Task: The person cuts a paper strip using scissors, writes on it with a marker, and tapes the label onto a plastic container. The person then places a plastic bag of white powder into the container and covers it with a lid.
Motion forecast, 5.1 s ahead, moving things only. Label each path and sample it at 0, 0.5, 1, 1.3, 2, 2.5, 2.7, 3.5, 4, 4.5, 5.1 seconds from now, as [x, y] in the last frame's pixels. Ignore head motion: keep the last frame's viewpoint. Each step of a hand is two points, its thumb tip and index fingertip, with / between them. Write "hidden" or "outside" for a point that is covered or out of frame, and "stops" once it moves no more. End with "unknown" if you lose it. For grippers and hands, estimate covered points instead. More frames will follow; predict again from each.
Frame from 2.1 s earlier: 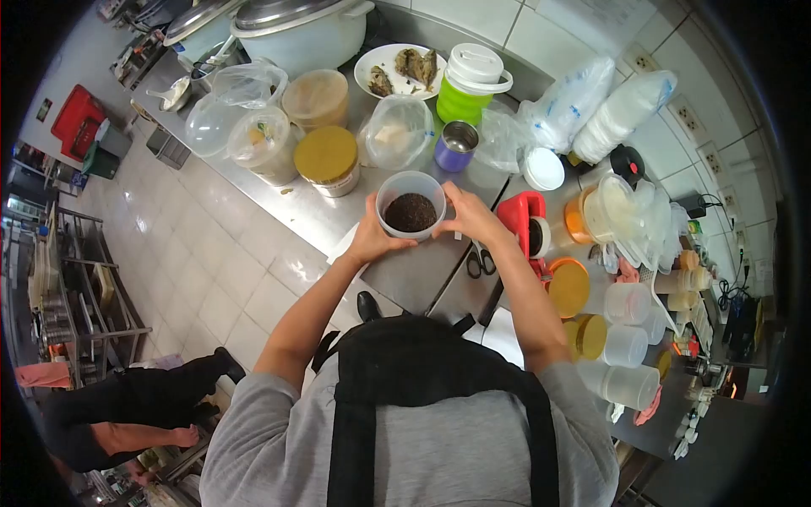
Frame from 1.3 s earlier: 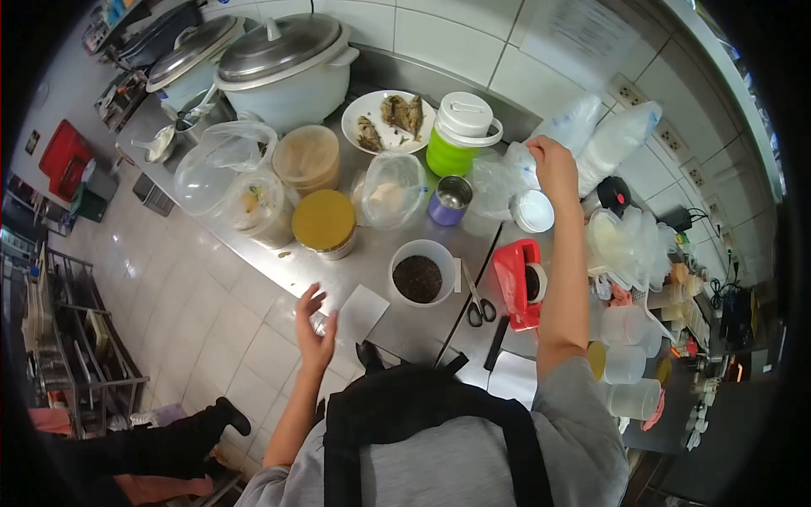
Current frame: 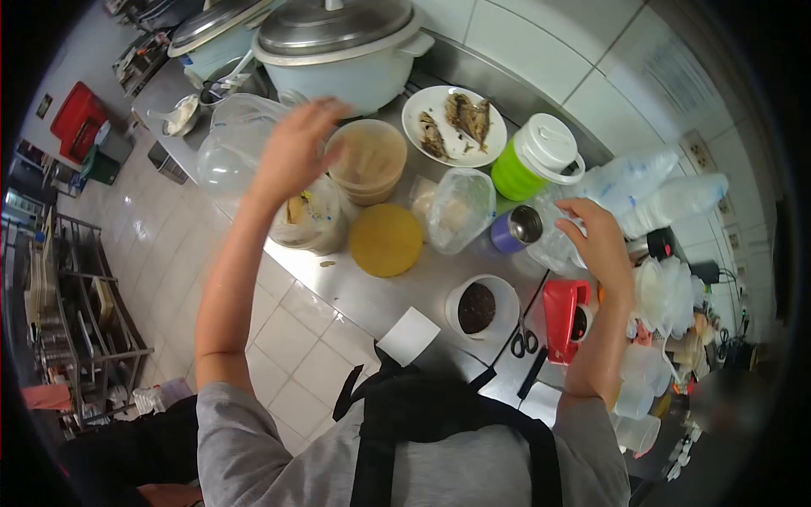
small clear plastic bag: hidden hidden hidden hidden [632, 330] [632, 330] [631, 337] [625, 361] [497, 332] stops
left hand: [337, 144]/[347, 108] [379, 185]/[392, 159] [460, 310]/[470, 274] [450, 355]/[446, 286] [491, 356]/[479, 303] [473, 373]/[445, 298] [465, 380]/[433, 307] [482, 326]/[484, 304] [469, 315]/[472, 309] [499, 321]/[503, 312] [469, 324]/[473, 319]
right hand: [560, 221]/[561, 205] [563, 245]/[560, 237] [581, 217]/[597, 194] [631, 320]/[643, 304] [589, 375]/[618, 344] [618, 319]/[645, 323] [614, 332]/[642, 333] [612, 361]/[639, 338] [505, 359]/[520, 324] [522, 333]/[520, 321] [517, 335]/[520, 330]

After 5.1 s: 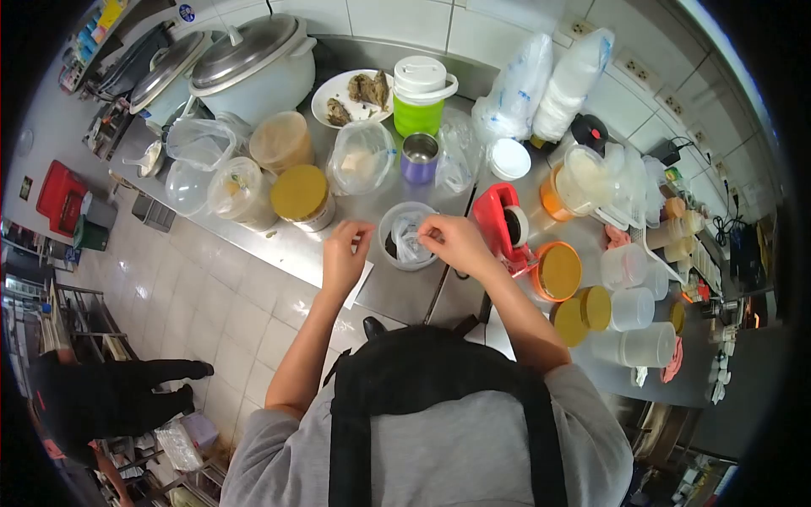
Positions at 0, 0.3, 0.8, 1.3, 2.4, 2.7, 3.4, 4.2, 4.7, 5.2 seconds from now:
translucent jar labelled whole pepper: [407, 237] [407, 237] [412, 235] [408, 242] [408, 253] [403, 232] [387, 239] [347, 228] [287, 192] [294, 185]
mustard-yellow lid: [560, 270] [560, 270] [560, 270] [555, 264] [414, 237] [410, 219] [395, 225] [364, 197] [263, 165] [276, 163]
labelled jar with mustard-yellow lid: [303, 198] [303, 198] [303, 198] [303, 198] [303, 198] [303, 198] [303, 198] [303, 198] [309, 217] [306, 211]
small clear plastic bag: [409, 237] [468, 145] stops
left hand: [369, 232]/[371, 227] [362, 252]/[359, 230] [418, 272]/[379, 215] [411, 274]/[378, 220] [410, 278]/[369, 219] [358, 224]/[402, 216] [345, 231]/[373, 209] [377, 262]/[307, 225] [333, 225]/[263, 222] [327, 213]/[261, 201]
right hand: [424, 234]/[427, 230] [486, 150]/[489, 149] [547, 201]/[556, 187] [541, 285]/[572, 241] [433, 270]/[403, 207] [427, 269]/[404, 171] [395, 250]/[400, 176] [345, 194]/[364, 160] [247, 194]/[270, 134] [280, 176]/[285, 131]

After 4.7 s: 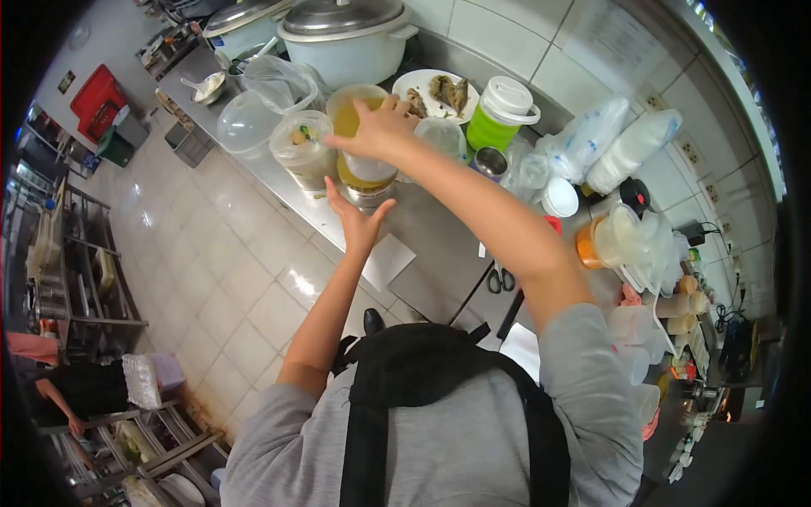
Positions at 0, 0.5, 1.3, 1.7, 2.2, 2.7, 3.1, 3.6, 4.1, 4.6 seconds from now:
translucent jar labelled whole pepper: [366, 158] [368, 155] [440, 178] [533, 215] [572, 213] stops
mustard-yellow lid: [357, 123] [364, 127] [449, 149] [553, 189] [588, 203] stops
labelled jar with mustard-yellow lid: [367, 191] [366, 184] [434, 205] [521, 237] [549, 221] [543, 227] stops
red tape dispenser: [554, 227] [554, 227] [539, 258] [559, 273] stops
small white paper sheet: [389, 261] [389, 261] [389, 261] [389, 261] [389, 261] [389, 261] [394, 256] [413, 224] [424, 222] [418, 224]
left hand: [397, 205]/[326, 180] [390, 193]/[328, 160] [453, 224]/[423, 174] [529, 253]/[515, 191] [549, 254]/[535, 192] [426, 174]/[416, 152] [383, 260]/[383, 255] [401, 240]/[406, 220] [425, 238]/[436, 229] [412, 248]/[422, 241]
right hand: [329, 145]/[367, 98] [367, 140]/[380, 101] [536, 245]/[570, 223] [577, 237]/[601, 233] [570, 225]/[595, 198] [512, 206]/[523, 181] [487, 215]/[489, 201] [568, 238]/[571, 228] [626, 323]/[654, 319] [624, 358]/[653, 360]

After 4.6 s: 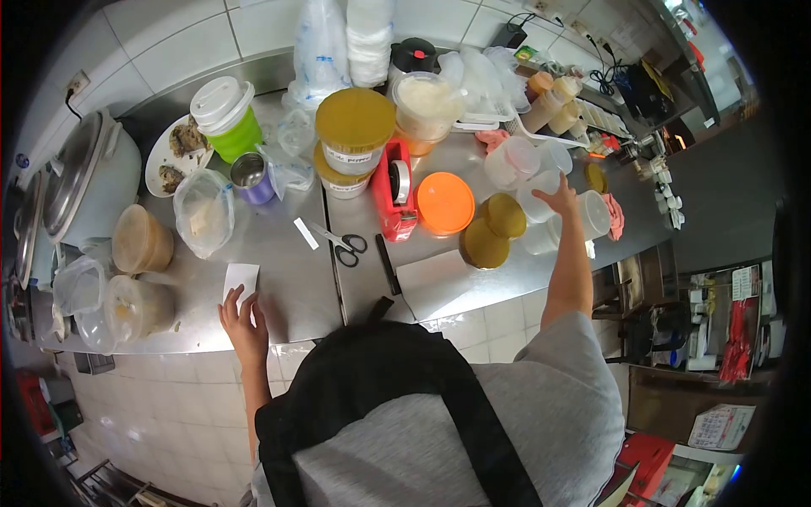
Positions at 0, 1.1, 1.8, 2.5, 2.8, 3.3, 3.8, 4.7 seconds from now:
small white paper sheet: [241, 284] [191, 323] [205, 305] [222, 312] [236, 326] [260, 330] [262, 329] [274, 337]
black-handled scissors: [342, 245] [342, 245] [342, 245] [343, 249] [351, 264] [308, 320] stops
empty translucent plastic container: [542, 196] [256, 267] [244, 253] stops
left hand: [253, 307]/[254, 295] [290, 308]/[204, 273] [229, 310]/[197, 303] [229, 323]/[207, 323] [241, 327]/[227, 324] [267, 328]/[262, 323] [271, 326]/[266, 320] [285, 327]/[278, 318]
right hand: [532, 196]/[564, 172] [291, 235]/[263, 269] [328, 241]/[328, 238] [357, 257]/[351, 235] [367, 281]/[361, 258] [334, 336]/[322, 318] [332, 333]/[324, 316] [332, 331]/[328, 314]

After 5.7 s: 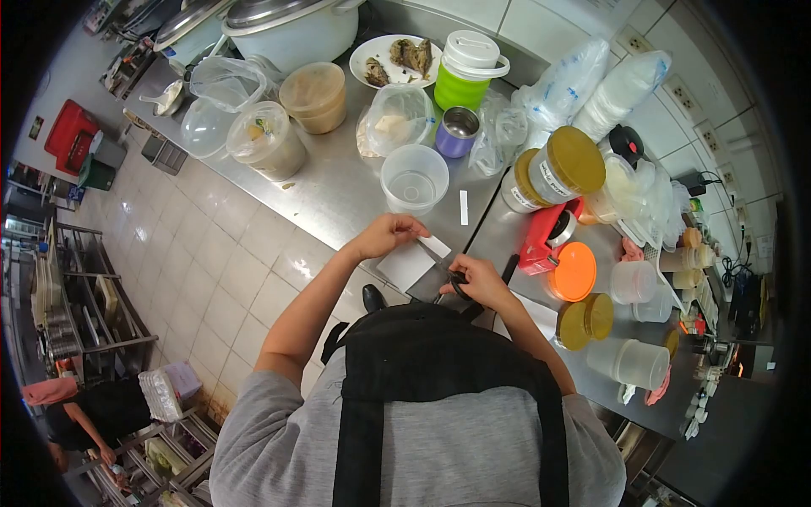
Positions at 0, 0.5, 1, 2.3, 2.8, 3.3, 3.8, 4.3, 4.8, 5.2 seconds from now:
black marker: [509, 269] [509, 269] [501, 260] [462, 244] [435, 241] [432, 241] [432, 241] [437, 240] stops
white paper label strip: [435, 246] [433, 241] [428, 246] [423, 246] [409, 245] stops
left hand: [415, 236]/[426, 236] [418, 240]/[419, 234] [410, 252]/[416, 235] [391, 277]/[408, 250] [392, 275]/[410, 249] stops
right hand: [442, 293]/[456, 273] [457, 280]/[468, 262] [498, 272]/[509, 256] [440, 230]/[444, 239] [416, 227]/[427, 237] [414, 230]/[424, 237] [416, 228]/[425, 236] [419, 228]/[429, 236] stops

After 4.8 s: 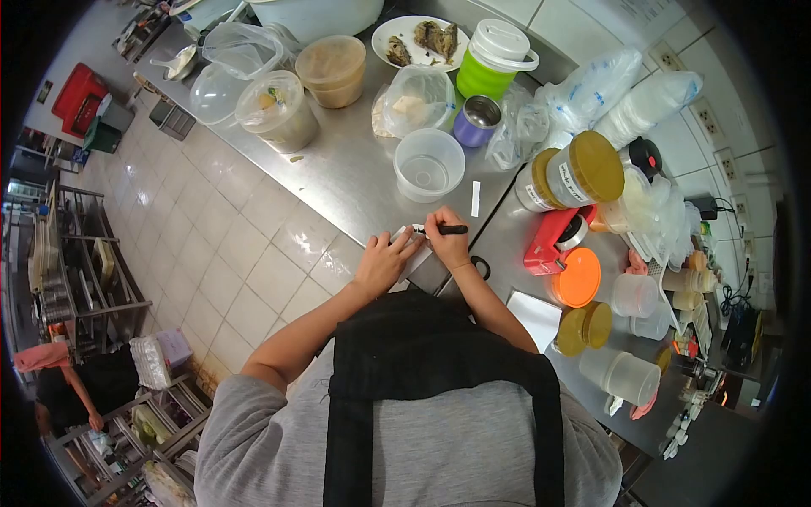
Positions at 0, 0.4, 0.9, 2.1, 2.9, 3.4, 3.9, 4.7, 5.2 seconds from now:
black marker: [445, 229] [450, 229] [448, 230] [461, 230] [460, 231] [467, 233] stops
right hand: [428, 216]/[439, 225] [431, 216]/[442, 226] [433, 215]/[444, 225] [443, 216]/[451, 227] [444, 217]/[454, 227] [452, 218]/[460, 229] stops

